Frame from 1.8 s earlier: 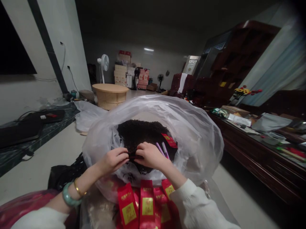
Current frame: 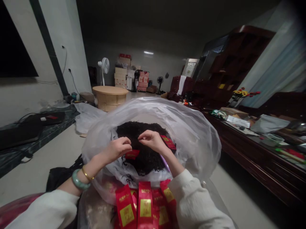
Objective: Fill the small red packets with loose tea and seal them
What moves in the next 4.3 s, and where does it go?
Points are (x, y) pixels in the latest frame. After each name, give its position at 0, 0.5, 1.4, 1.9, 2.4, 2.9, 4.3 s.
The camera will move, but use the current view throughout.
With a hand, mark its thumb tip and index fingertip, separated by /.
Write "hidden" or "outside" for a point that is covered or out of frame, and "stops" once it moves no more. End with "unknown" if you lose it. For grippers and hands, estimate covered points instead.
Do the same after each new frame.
red tea packet with gold label: (132, 154) (132, 153) (132, 152) (130, 153) (138, 171) (138, 172) (136, 188)
left hand: (130, 148)/(130, 150) (130, 147)/(130, 149) (129, 147)/(129, 149) (130, 146)/(131, 147) (135, 156)/(135, 157) (135, 167)/(136, 168) (133, 187)/(138, 180)
right hand: (140, 141)/(138, 140) (135, 145)/(128, 136) (143, 133)/(142, 130) (133, 148)/(135, 148) (138, 155)/(140, 155) (142, 168)/(144, 161) (140, 192)/(138, 188)

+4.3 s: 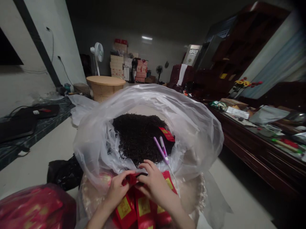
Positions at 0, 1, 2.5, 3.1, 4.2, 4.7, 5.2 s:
red tea packet with gold label: (133, 181) (123, 162) (130, 146) (130, 149) (136, 171) stops
left hand: (131, 180)/(135, 173) (126, 166)/(123, 160) (134, 149)/(132, 144) (135, 152)/(133, 146) (133, 163)/(132, 162) (142, 175)/(141, 165) (143, 172)/(141, 166)
right hand: (137, 185)/(136, 181) (141, 148)/(137, 145) (135, 143)/(134, 142) (134, 147)/(139, 146) (132, 155)/(143, 163) (131, 163)/(139, 164) (128, 155)/(136, 152)

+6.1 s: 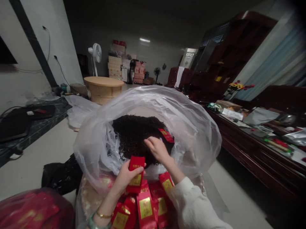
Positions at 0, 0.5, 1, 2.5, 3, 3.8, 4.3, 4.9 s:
red tea packet with gold label: (136, 174) (135, 175) (135, 172) (140, 183) (135, 174) (137, 182) (135, 181) (135, 178)
purple handheld heat sealer: (160, 148) (160, 148) (160, 148) (160, 148) (159, 145) (142, 161) (138, 159) (139, 157)
left hand: (144, 167)/(141, 163) (141, 175)/(140, 162) (139, 171)/(137, 156) (147, 178)/(144, 169) (142, 165)/(141, 161) (146, 173)/(143, 167) (140, 167)/(140, 168) (131, 161)/(143, 168)
right hand: (144, 142)/(147, 146) (150, 167)/(146, 161) (141, 162)/(143, 164) (128, 165)/(140, 164) (158, 146)/(161, 140) (146, 168)/(143, 160) (144, 164)/(140, 161) (143, 160)/(140, 158)

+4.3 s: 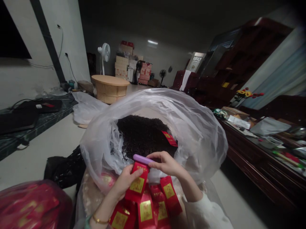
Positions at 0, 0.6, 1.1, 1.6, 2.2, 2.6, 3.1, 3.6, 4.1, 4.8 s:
red tea packet with gold label: (138, 182) (137, 178) (136, 176) (135, 177) (136, 176) (136, 175) (139, 180) (141, 180) (139, 182) (141, 189)
purple handheld heat sealer: (144, 160) (144, 158) (149, 151) (144, 156) (145, 157) (159, 145) (164, 154) stops
left hand: (144, 168)/(143, 169) (134, 161)/(145, 169) (135, 162)/(143, 168) (135, 161)/(143, 168) (137, 161)/(144, 166) (136, 161)/(144, 168) (140, 164)/(146, 172) (142, 167)/(148, 173) (140, 170)/(143, 170) (132, 186)/(139, 184)
right hand: (147, 165)/(143, 162) (146, 162)/(143, 159) (149, 157)/(146, 153) (146, 160)/(143, 157) (147, 160)/(145, 158) (159, 149)/(159, 145) (139, 156)/(143, 158) (139, 157)/(146, 163) (168, 135)/(169, 134) (167, 139)/(167, 137)

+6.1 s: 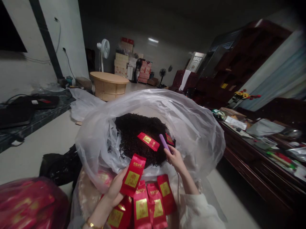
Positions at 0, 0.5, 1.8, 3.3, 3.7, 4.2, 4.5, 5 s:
red tea packet with gold label: (133, 176) (134, 179) (135, 186) (121, 194) stops
purple handheld heat sealer: (165, 144) (148, 160) (163, 152) stops
red tea packet with gold label: (149, 141) (149, 141) (149, 141) (151, 136) (136, 162) stops
left hand: (132, 166)/(138, 168) (136, 169)/(141, 167) (137, 174)/(140, 172) (126, 165)/(126, 159) (131, 165)/(130, 160) (131, 165)/(130, 162) (131, 167)/(131, 164) (128, 162)/(130, 160)
right hand: (164, 149)/(163, 146) (149, 166)/(148, 163) (137, 160)/(140, 164) (159, 142)/(158, 141) (148, 153)/(145, 149) (146, 155)/(145, 150) (147, 156)/(146, 159) (138, 165)/(136, 165)

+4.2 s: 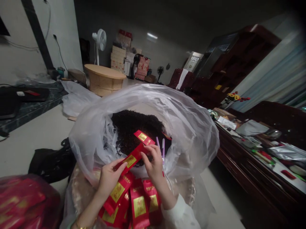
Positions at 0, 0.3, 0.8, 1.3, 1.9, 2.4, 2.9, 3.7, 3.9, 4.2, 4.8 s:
red tea packet with gold label: (132, 158) (134, 161) (133, 160) (130, 160) (131, 162) (133, 154) (120, 151) (129, 153) (131, 158) (129, 161) (121, 163)
left hand: (128, 162)/(127, 159) (128, 164)/(128, 161) (126, 159)/(127, 157) (122, 155)/(126, 152) (119, 152)/(126, 148) (126, 158)/(131, 145) (120, 153)/(117, 144) (122, 152)/(123, 154) (125, 154)/(127, 153) (128, 159)/(132, 156) (125, 156)/(128, 159)
right hand: (143, 152)/(143, 147) (145, 153)/(144, 156) (135, 163)/(134, 162) (137, 160)/(131, 160) (141, 156)/(129, 160) (137, 146)/(125, 152) (137, 143)/(138, 138) (130, 152)/(130, 154) (131, 154)/(129, 159) (130, 165)/(130, 173) (141, 140)/(140, 138)

